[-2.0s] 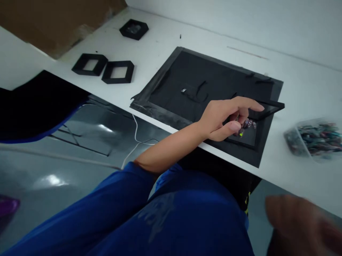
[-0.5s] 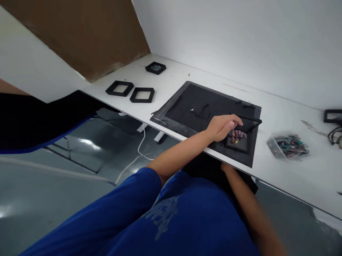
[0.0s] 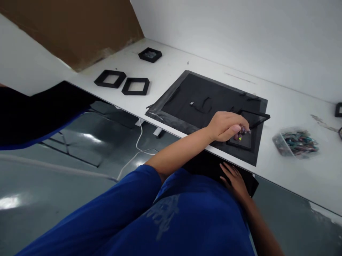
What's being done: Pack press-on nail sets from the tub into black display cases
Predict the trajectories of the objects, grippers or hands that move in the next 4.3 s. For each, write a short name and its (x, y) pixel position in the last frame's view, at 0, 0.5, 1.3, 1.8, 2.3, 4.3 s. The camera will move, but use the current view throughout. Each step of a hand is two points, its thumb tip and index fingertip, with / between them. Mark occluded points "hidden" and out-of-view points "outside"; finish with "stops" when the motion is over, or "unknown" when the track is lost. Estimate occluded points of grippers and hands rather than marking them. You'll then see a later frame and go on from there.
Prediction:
left hand: (238, 128)/(247, 131) (240, 123)/(245, 131) (233, 123)/(242, 125) (224, 126)/(230, 127) (250, 133)/(244, 136) (245, 140)/(235, 144)
right hand: (221, 178)/(220, 167) (223, 182)/(222, 170) (222, 187)/(222, 177) (230, 193)/(223, 186) (302, 145)/(307, 143) unknown

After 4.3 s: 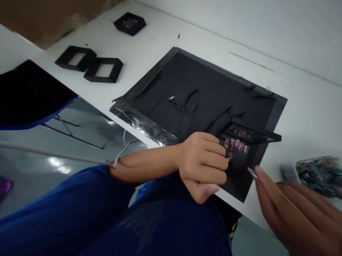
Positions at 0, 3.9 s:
left hand: (220, 191)/(213, 180) (239, 160)/(224, 163)

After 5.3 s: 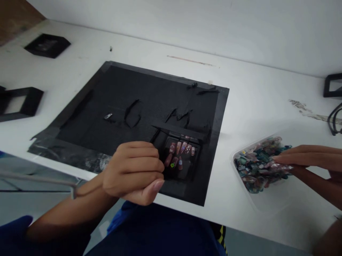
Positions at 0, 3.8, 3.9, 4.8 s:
glittery pink press-on nail: (283, 168) (145, 242) (141, 241) (169, 239)
left hand: (162, 178)/(161, 185) (140, 246)/(150, 240) (140, 235)/(147, 235) (162, 233)/(171, 231)

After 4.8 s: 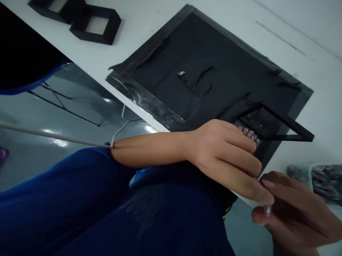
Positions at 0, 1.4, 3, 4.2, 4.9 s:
black hinged display case with pink nails: (256, 134) (256, 134) (247, 142) stops
glittery pink press-on nail: (268, 210) (281, 167) hidden hidden hidden
left hand: (258, 203)/(256, 202) (249, 216)/(245, 187) (259, 117)/(271, 109) (259, 122)/(267, 115) (259, 124)/(269, 119)
right hand: (252, 196)/(268, 180) (265, 174)/(288, 157) unknown

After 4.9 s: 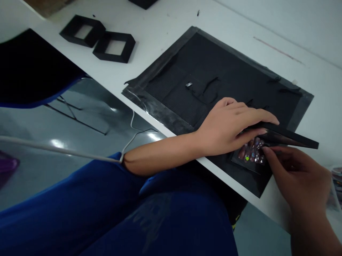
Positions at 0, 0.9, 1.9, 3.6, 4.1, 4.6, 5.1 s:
black hinged display case with pink nails: (255, 148) (257, 151) (256, 152) (263, 155) (252, 156) (247, 155) (212, 157)
left hand: (266, 129)/(274, 124) (268, 132)/(274, 124) (264, 132)/(274, 127) (256, 148)/(268, 158) (253, 185)/(252, 164) (242, 182)/(255, 153) (195, 156)/(217, 163)
right hand: (265, 151)/(273, 149) (270, 144)/(273, 144) (273, 148)/(279, 144) (299, 170)/(299, 184) (258, 162)/(279, 175) (284, 152)/(276, 150) (279, 147)/(274, 145)

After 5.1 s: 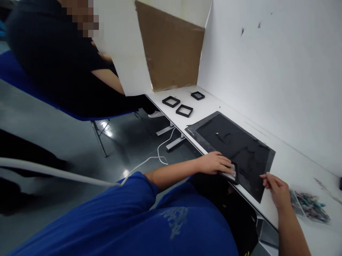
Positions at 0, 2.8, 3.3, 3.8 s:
black hinged display case with pink nails: (230, 171) (200, 95) stops
right hand: (265, 175)/(262, 176) outside outside (331, 238)/(338, 240)

